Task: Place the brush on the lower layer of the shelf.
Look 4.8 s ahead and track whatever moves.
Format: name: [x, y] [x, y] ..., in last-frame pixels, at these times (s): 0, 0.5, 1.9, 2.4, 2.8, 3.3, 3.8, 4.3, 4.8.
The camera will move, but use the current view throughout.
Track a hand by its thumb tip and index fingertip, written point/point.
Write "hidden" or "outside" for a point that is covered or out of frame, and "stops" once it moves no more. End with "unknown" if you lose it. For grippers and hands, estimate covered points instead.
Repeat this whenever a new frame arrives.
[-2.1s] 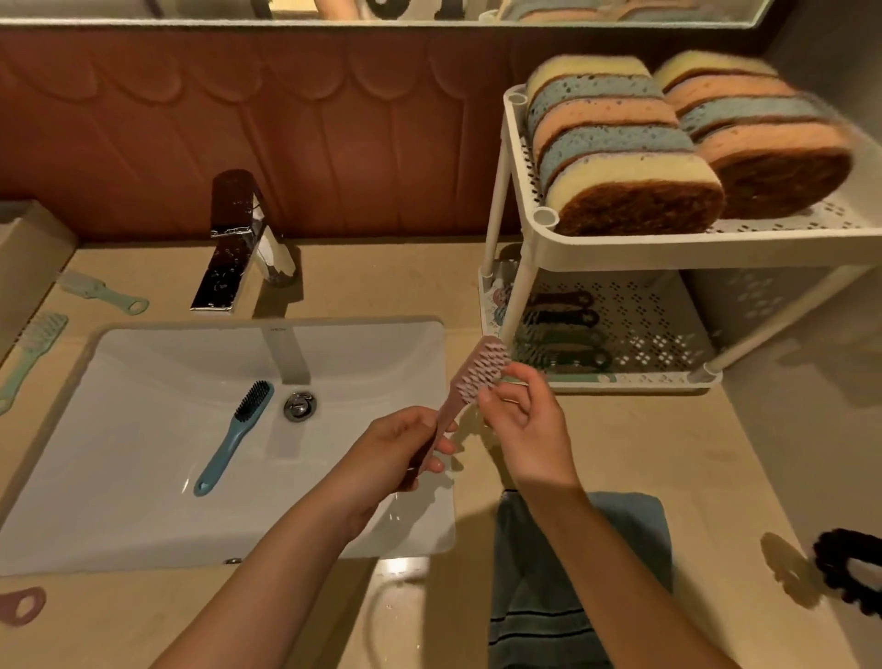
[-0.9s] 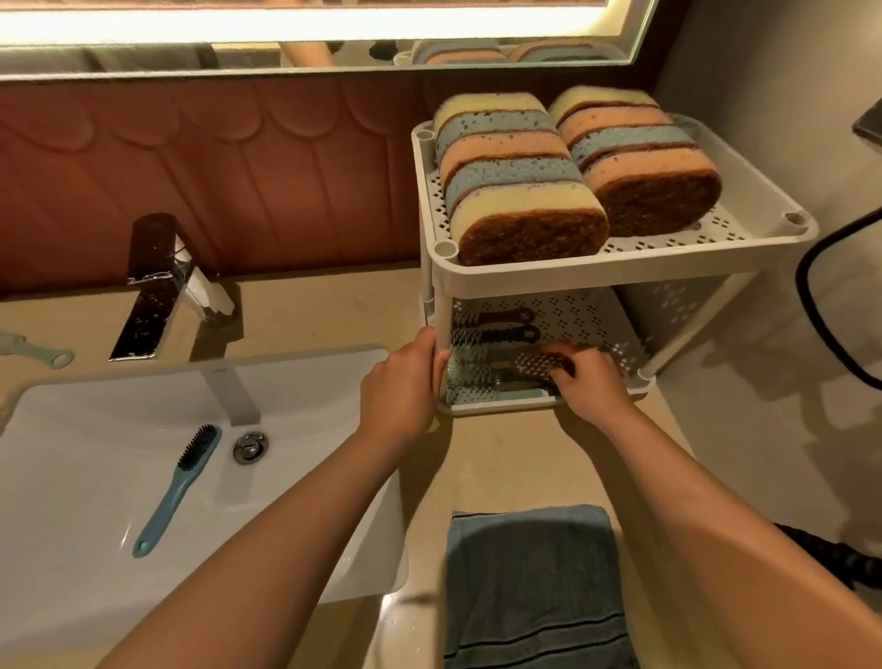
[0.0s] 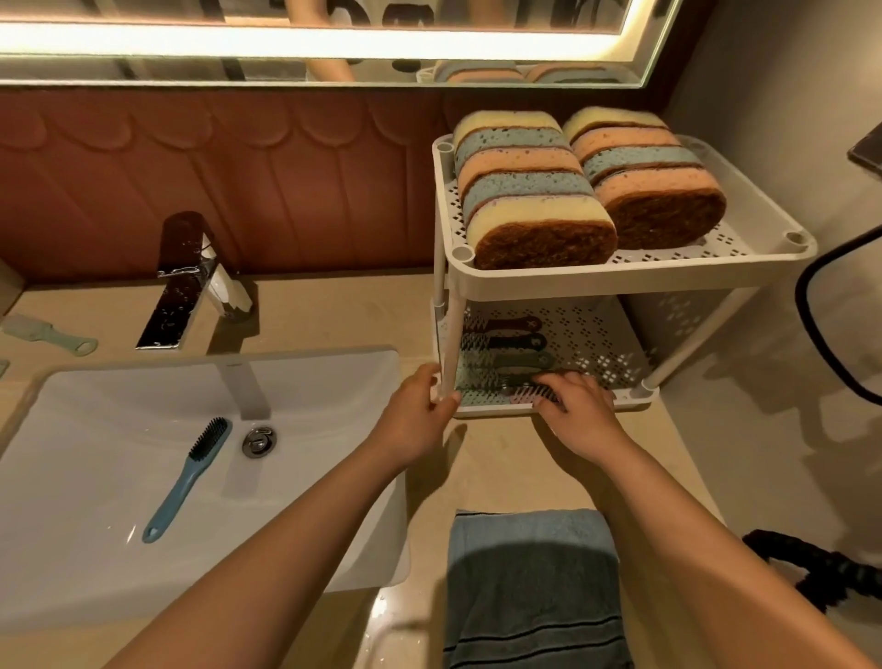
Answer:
pink brush with white bristles: outside outside outside outside outside [129, 512] [436, 452] [551, 360] [541, 375]
pink brush with white bristles: hidden outside outside outside outside outside [202, 487] [336, 468] [358, 462]
left hand: [460, 387]/[451, 364] [348, 510]/[354, 491] outside outside outside [48, 471]/[62, 456] [291, 444]/[296, 437] [358, 430]/[366, 426] [369, 433]/[379, 427]
right hand: [537, 392]/[534, 373] [391, 481]/[376, 471] outside outside outside [188, 485]/[172, 511] [450, 429]/[441, 440] [545, 363]/[551, 341] [538, 374]/[534, 362]

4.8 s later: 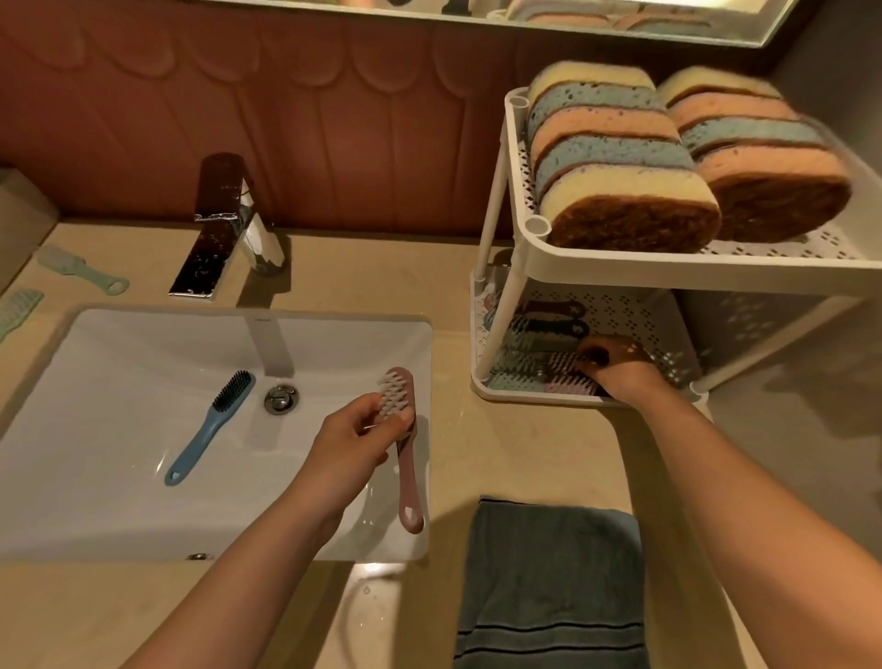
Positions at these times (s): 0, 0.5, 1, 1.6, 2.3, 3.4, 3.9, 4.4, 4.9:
pink brush with white bristles: [405, 446] [418, 450] [494, 409] [615, 377] [587, 343] stops
light green brush: [14, 314] [14, 314] [14, 314] [14, 314] [14, 314] [14, 314] [14, 314] [14, 314] [25, 343]
left hand: [406, 409]/[415, 403] [421, 408]/[426, 396] [504, 398]/[487, 395] [514, 323]/[508, 318] [510, 324]/[503, 316] [302, 416]/[314, 388] outside outside outside
right hand: [580, 364]/[576, 351] [582, 364]/[578, 343] [491, 433]/[491, 387] [603, 368]/[599, 355] [579, 340]/[570, 335] [344, 418]/[335, 410] [83, 454]/[91, 452] [85, 329]/[95, 317] [108, 298]/[119, 284]

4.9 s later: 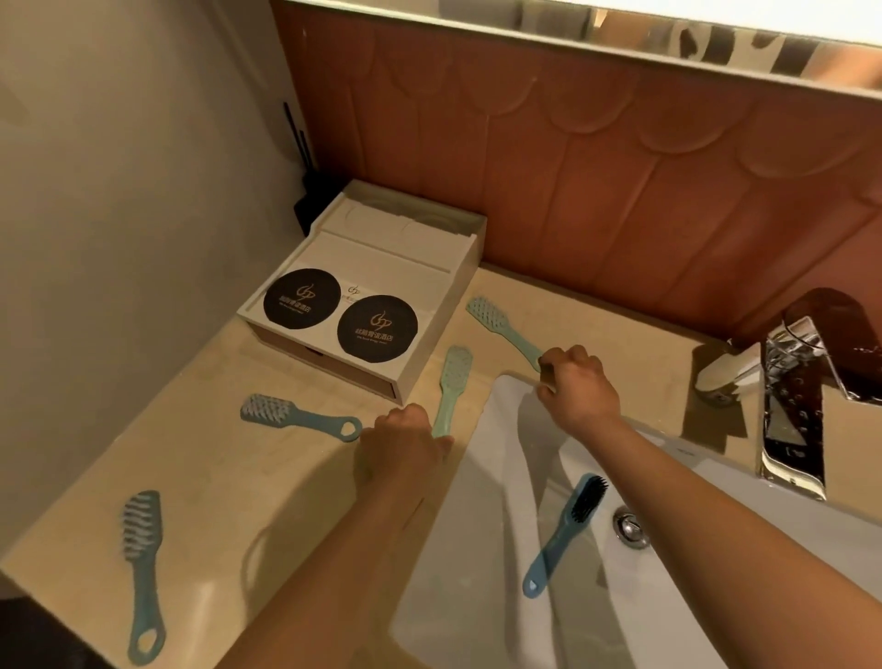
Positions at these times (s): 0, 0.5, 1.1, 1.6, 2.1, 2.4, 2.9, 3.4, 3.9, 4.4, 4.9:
light green brush: [510, 334] [535, 355] [701, 620] outside outside outside outside outside outside outside outside
light green brush: [449, 395] [472, 408] [580, 557] outside outside outside outside outside outside outside outside
left hand: [449, 429]/[417, 430] [471, 419]/[483, 427] [577, 604]/[596, 592] outside outside outside outside outside outside outside outside
right hand: [544, 379]/[547, 362] [568, 378]/[568, 381] [760, 620]/[753, 633] outside outside outside outside outside outside outside outside

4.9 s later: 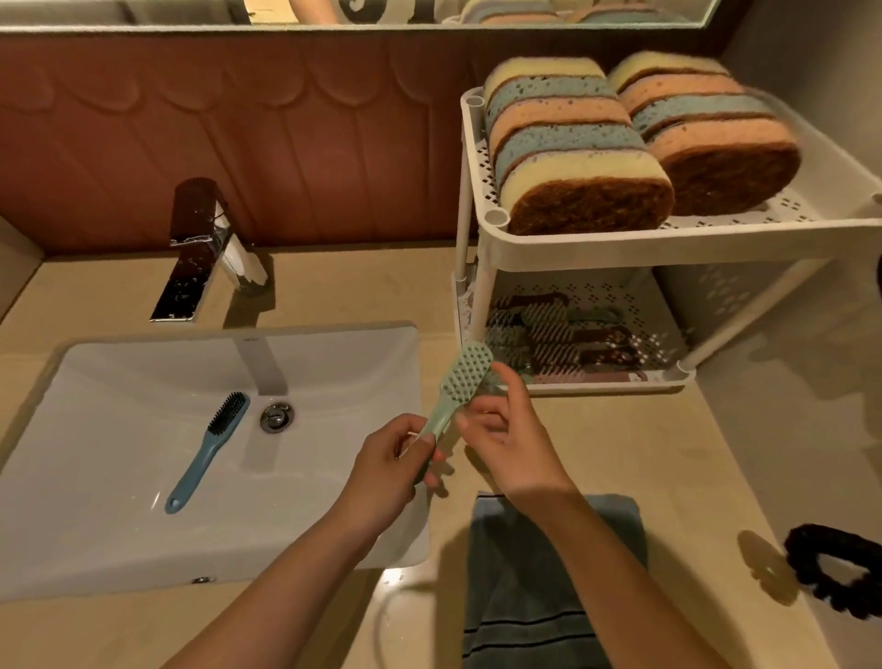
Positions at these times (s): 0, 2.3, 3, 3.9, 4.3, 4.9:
light green brush: [448, 404] hidden [565, 297] stops
left hand: [431, 431]/[446, 445] [488, 310]/[473, 300] [461, 339]/[468, 323] outside outside outside
right hand: [452, 418]/[482, 358] [562, 285]/[561, 275] [492, 374]/[481, 369] [38, 482]/[29, 491] outside outside

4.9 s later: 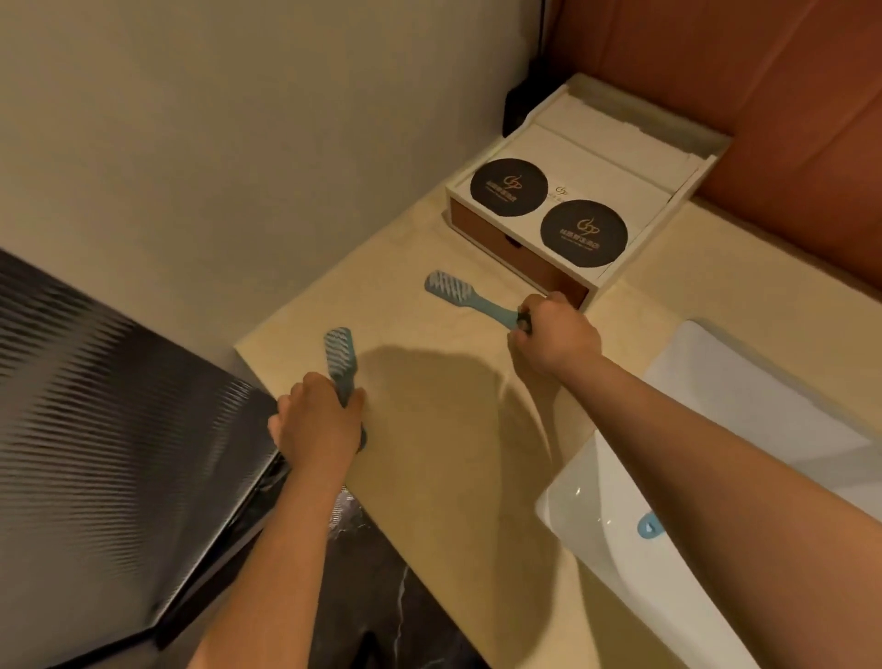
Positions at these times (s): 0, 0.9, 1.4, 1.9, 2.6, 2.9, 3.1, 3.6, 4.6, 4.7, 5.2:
gray-blue brush with white bristles: [478, 302] [592, 382] outside outside outside outside outside outside outside stops
gray-blue brush with white bristles: [345, 382] [474, 388] [722, 471] outside outside outside outside outside hidden hidden outside
left hand: [355, 383]/[325, 389] [474, 389]/[476, 402] [773, 506]/[748, 517] outside outside outside outside outside outside outside outside
right hand: [512, 324]/[522, 313] [650, 369]/[651, 387] outside outside outside outside outside outside outside outside outside

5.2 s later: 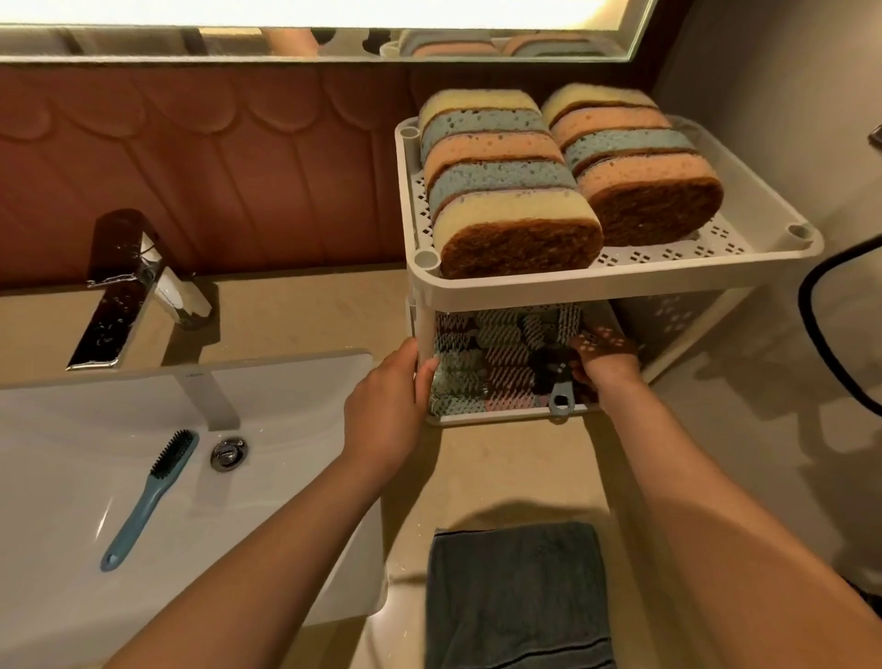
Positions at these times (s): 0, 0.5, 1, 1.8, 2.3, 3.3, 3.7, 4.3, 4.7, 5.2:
gray-blue brush with white bristles: [565, 361] [560, 349] [554, 343] stops
blue brush with black bristles: [149, 498] [149, 498] [149, 498] [157, 489] [173, 495] [206, 490] [320, 461] [520, 447] [571, 398] [577, 365]
left hand: [434, 355]/[428, 347] [432, 355]/[425, 347] [425, 365]/[422, 351] [106, 551]/[114, 556] [124, 535]/[109, 527] [91, 549]/[60, 565] [210, 557]/[189, 561] [421, 407]/[387, 345] [417, 388]/[412, 382] [438, 362]/[432, 356]
right hand: [574, 334]/[571, 329] [553, 336]/[558, 332] [465, 394]/[455, 383] [213, 527]/[211, 526] [202, 558]/[199, 566] [129, 503]/[176, 475] [245, 488]/[298, 444] [503, 446]/[505, 432] [564, 387]/[562, 384] [560, 351]/[575, 345]

